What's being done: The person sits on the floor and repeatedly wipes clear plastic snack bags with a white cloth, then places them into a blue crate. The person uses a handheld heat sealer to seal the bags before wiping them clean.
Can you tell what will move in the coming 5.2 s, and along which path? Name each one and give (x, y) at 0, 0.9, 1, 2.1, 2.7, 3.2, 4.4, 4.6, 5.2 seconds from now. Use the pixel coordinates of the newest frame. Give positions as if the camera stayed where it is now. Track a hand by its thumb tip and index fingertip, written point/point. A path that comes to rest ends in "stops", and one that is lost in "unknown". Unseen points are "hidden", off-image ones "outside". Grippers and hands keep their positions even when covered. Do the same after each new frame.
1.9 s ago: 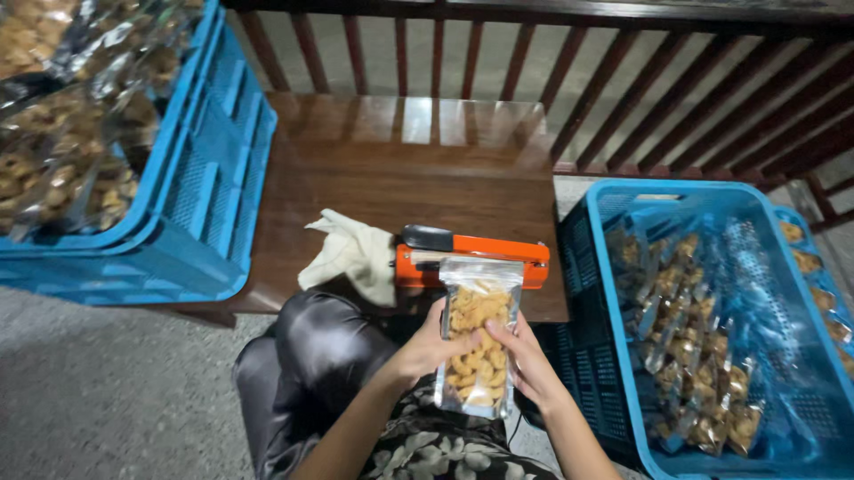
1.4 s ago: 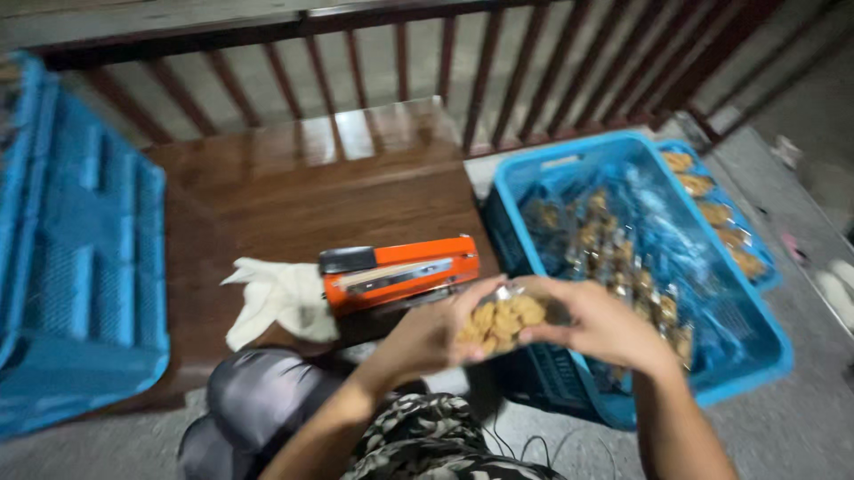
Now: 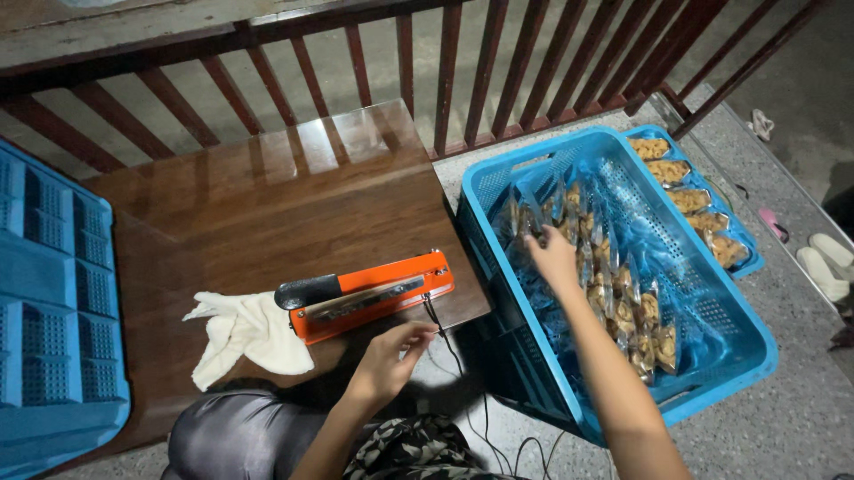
white cloth: (248, 335) (248, 335) (248, 335) (248, 335) (248, 335) (248, 335) (248, 335) (248, 335) (222, 331)
left hand: (428, 343)/(434, 328) (367, 314)/(421, 287) (319, 336)/(393, 299) (231, 320)/(257, 290) (241, 329)/(269, 296) (245, 333)/(265, 306) (145, 393)/(154, 364) (93, 407)/(104, 377) outside
right hand: (527, 236)/(542, 228) (385, 351)/(386, 295) (414, 298)/(408, 262) (517, 307)/(518, 272) (522, 304)/(516, 269) (483, 312)/(489, 282) (216, 382)/(215, 353) (188, 372)/(189, 344) (212, 359)/(213, 347)

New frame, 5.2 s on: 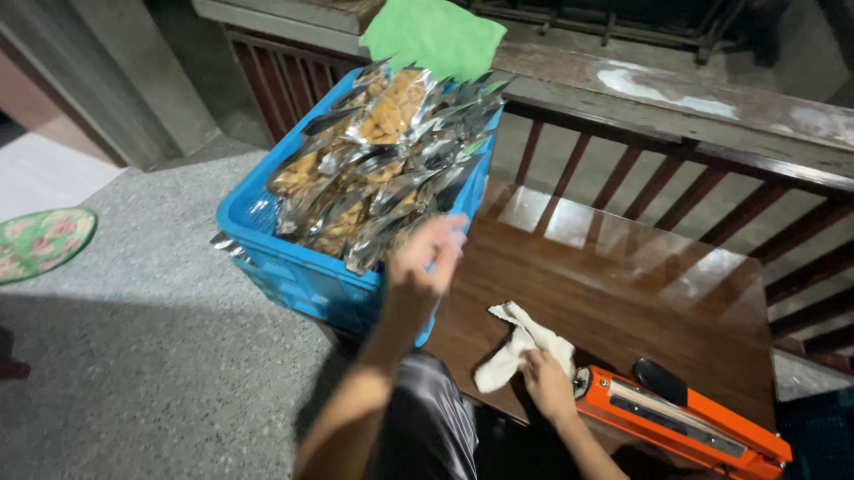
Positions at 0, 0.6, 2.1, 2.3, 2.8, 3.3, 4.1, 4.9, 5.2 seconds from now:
white cloth: (524, 347) (621, 391) outside outside outside outside outside outside (683, 477)
clear snack bag with silver back: (394, 107) (408, 103) outside outside outside outside outside outside outside
left hand: (450, 244)/(459, 222) (423, 132)/(419, 130) outside outside outside outside outside outside outside/(701, 474)
right hand: (522, 365)/(525, 357) (682, 371)/(648, 341) outside outside outside outside outside outside outside/(711, 474)

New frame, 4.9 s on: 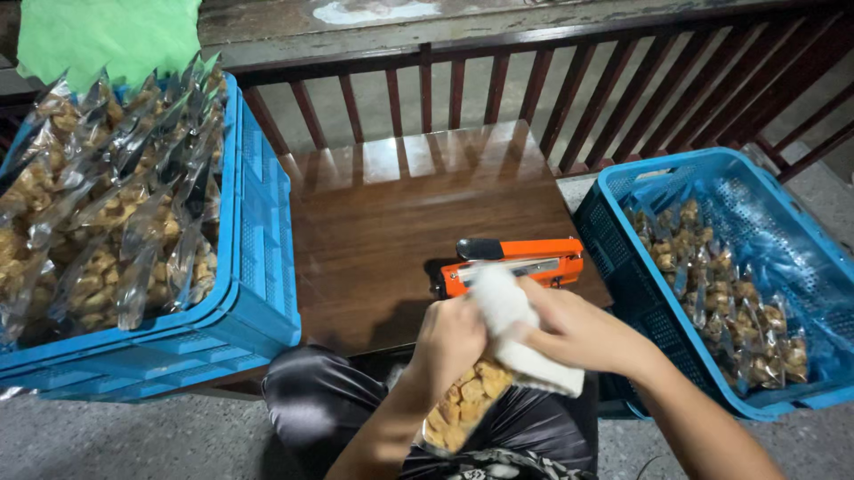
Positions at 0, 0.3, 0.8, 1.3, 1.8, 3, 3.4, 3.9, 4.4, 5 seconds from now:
white cloth: (514, 324) (473, 308) (501, 316) (524, 274) (475, 295) (454, 288) (475, 327) (471, 274) (488, 326) (565, 370)
clear snack bag with silver back: (468, 387) (457, 378) (458, 374) (474, 329) (447, 264) (407, 250) (451, 245) (444, 286) (455, 253) (539, 218)
left hand: (500, 317)/(495, 297) (480, 315)/(472, 300) (472, 286)/(476, 284) (442, 232)/(459, 239) (427, 261)/(463, 251) (413, 269)/(430, 267) (409, 256)/(409, 240) (438, 292)/(450, 257) (413, 236)/(448, 217) (534, 191)/(549, 168)
right hand: (528, 323)/(514, 298) (491, 308)/(486, 294) (509, 320)/(496, 290) (513, 307)/(497, 301) (503, 366)/(467, 340) (440, 321)/(473, 262) (509, 324)/(523, 284) (464, 310)/(477, 256) (490, 343)/(517, 294) (557, 242)/(576, 197)

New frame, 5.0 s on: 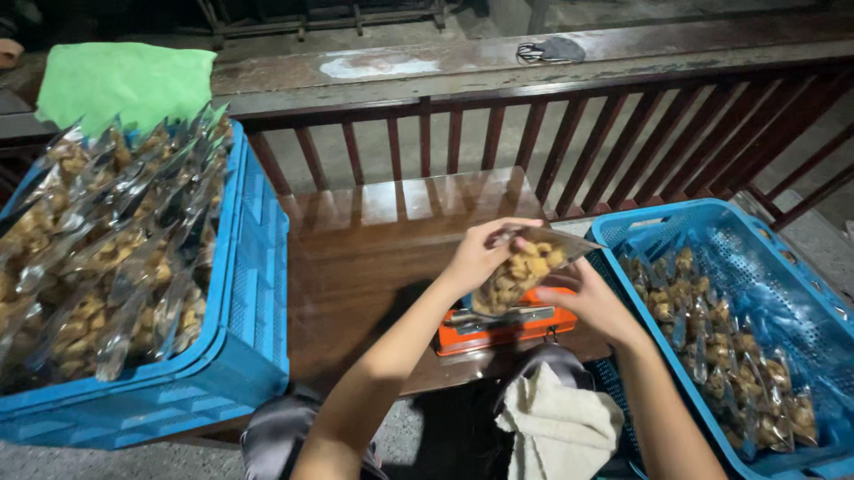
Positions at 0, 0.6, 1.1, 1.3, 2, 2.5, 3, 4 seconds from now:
white cloth: (560, 424) (560, 424) (560, 424) (560, 424) (560, 424) (533, 412) (517, 418) (513, 345)
clear snack bag with silver back: (524, 271) (542, 263) (515, 266) (493, 273) (517, 260) (509, 257) stops
clear snack bag with silver back: outside outside outside outside outside outside outside (440, 478)
orange heat sealer: (506, 324) (503, 314) (479, 314) (463, 318) (447, 315) stops
left hand: (517, 245)/(532, 224) (492, 320)/(489, 290) (462, 310)/(464, 285) (445, 321)/(444, 291) (380, 299)/(372, 277) (187, 296)/(135, 267) outside (430, 374)/(438, 371)
right hand: (542, 295)/(561, 250) (539, 274)/(554, 246) (510, 280)/(523, 252) (492, 287)/(501, 253) (516, 272)/(543, 236) (537, 392)/(550, 375) (529, 422)/(527, 402) (527, 310)/(518, 304)

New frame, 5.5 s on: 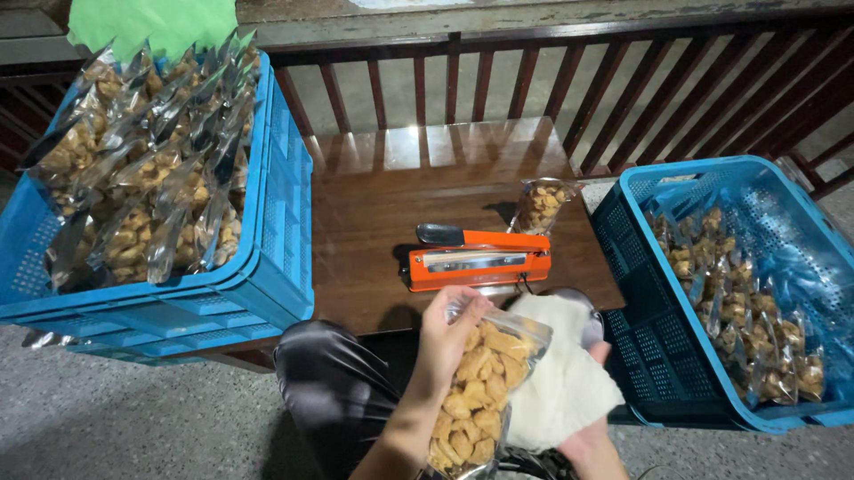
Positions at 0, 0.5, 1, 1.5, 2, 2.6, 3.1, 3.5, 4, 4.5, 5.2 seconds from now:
white cloth: (558, 373) (557, 357) (544, 278) (564, 302) (503, 315) (483, 301) (488, 300) (485, 292) (507, 311) (474, 301) (476, 300)
clear snack bag with silver back: (482, 391) (480, 389) (482, 390) (485, 396) (480, 395) (490, 378) (495, 380) (482, 373) (459, 340) (454, 345) (460, 352)
left hand: (482, 301)/(480, 301) (476, 300)/(473, 310) (483, 301)/(481, 301) (501, 309)/(490, 301) (490, 314)/(483, 298) (463, 297)/(475, 292) (470, 298)/(481, 294) (468, 288)/(470, 285) (463, 261)/(463, 263) (477, 287)/(480, 273) (452, 280)/(456, 269)
right hand: (594, 343)/(534, 327) (584, 334)/(575, 353) (570, 307)/(556, 312) (604, 287)/(614, 299) (524, 343)/(501, 319) (489, 311)/(494, 297) (511, 319)/(499, 305) (499, 309)/(480, 295) (525, 295)/(513, 283) (483, 302)/(487, 277) (479, 296)/(484, 276)

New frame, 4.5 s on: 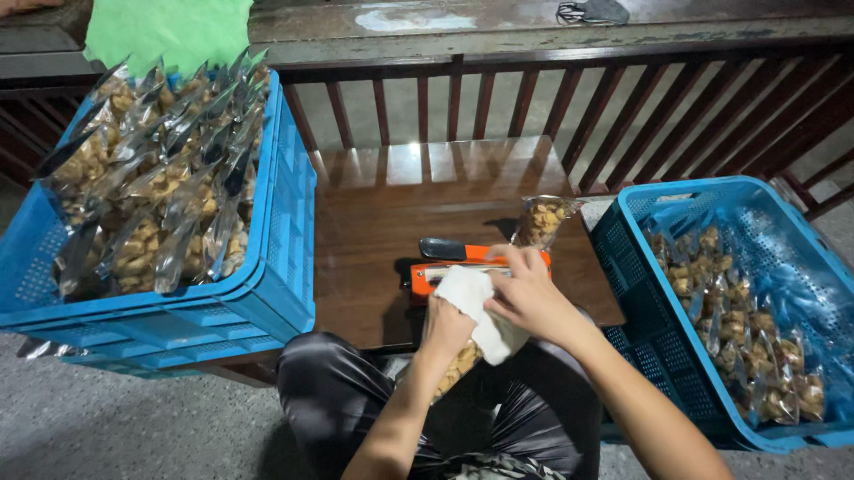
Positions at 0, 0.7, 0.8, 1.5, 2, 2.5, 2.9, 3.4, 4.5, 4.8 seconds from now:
white cloth: (478, 307) (480, 306) (474, 304) (512, 295) (463, 275) (450, 292) (444, 273) (444, 278) (487, 328) (516, 332)
clear snack bag with silver back: (456, 353) (462, 361) (456, 355) (474, 314) (470, 303) (451, 287) (463, 293) (457, 295) (438, 264) (478, 250)
left hand: (479, 296)/(482, 283) (454, 290)/(458, 278) (451, 289)/(456, 279) (446, 253)/(419, 234) (453, 294)/(457, 269) (434, 289)/(451, 269) (457, 295)/(456, 271) (442, 292)/(444, 268) (400, 273)/(431, 251) (427, 261)/(427, 239)
right hand: (485, 311)/(488, 287) (480, 305)/(485, 286) (479, 303)/(482, 284) (491, 324)/(499, 290) (467, 309)/(458, 269) (457, 307)/(468, 251) (441, 272)/(465, 214) (449, 281)/(467, 230) (496, 327)/(490, 293) (508, 334)/(524, 305)

